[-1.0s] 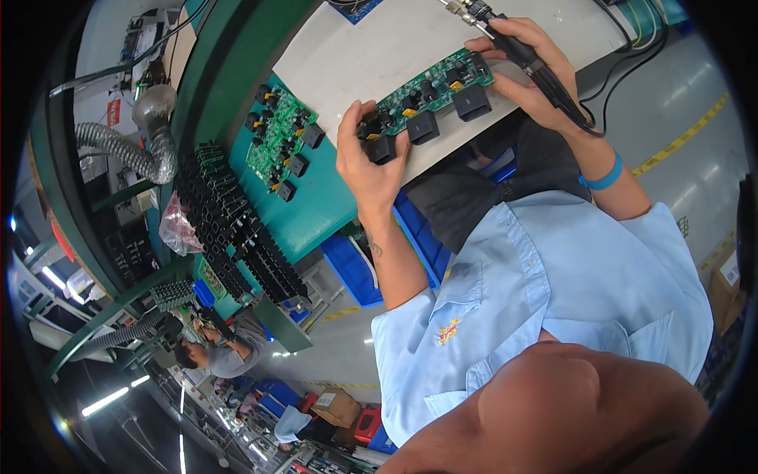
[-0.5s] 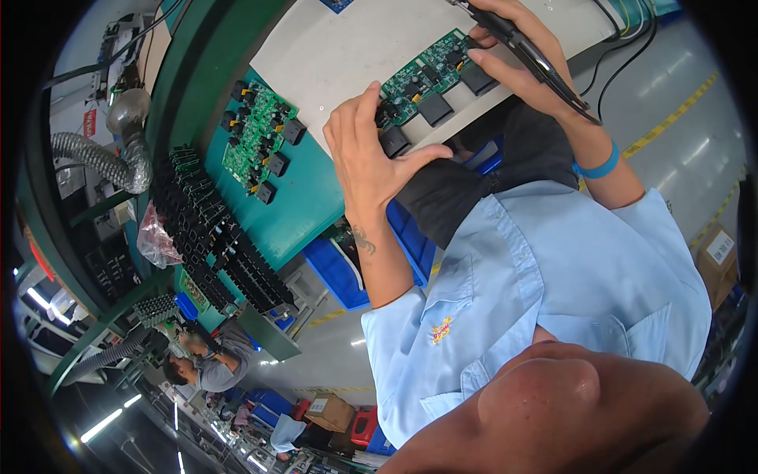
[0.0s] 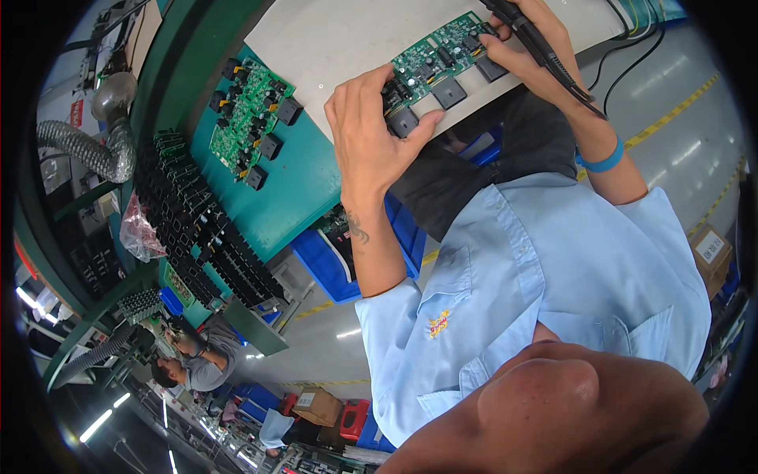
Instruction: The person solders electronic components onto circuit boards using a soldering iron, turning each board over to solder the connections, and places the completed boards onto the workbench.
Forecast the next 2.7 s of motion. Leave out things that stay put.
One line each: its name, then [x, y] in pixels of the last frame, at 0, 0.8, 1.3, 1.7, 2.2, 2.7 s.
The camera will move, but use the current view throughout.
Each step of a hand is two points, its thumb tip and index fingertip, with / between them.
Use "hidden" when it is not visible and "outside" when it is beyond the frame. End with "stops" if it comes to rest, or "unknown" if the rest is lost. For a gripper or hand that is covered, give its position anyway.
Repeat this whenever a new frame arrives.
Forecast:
green circuit board with black connectors: [441, 70] [420, 75] [421, 73] [434, 67] [230, 33] outside
black soldering iron: [529, 37] [480, 53] [477, 53] [559, 32] [543, 22] [545, 16]
left hand: [439, 114]/[391, 67] [434, 113]/[401, 101] [433, 120]/[401, 103] [421, 128]/[384, 90] [222, 76]/[186, 67] [274, 117]/[231, 98]
right hand: [491, 49]/[483, 8] [441, 61]/[427, 5] [441, 61]/[427, 4] [496, 18]/outside [501, 0]/outside [506, 3]/outside

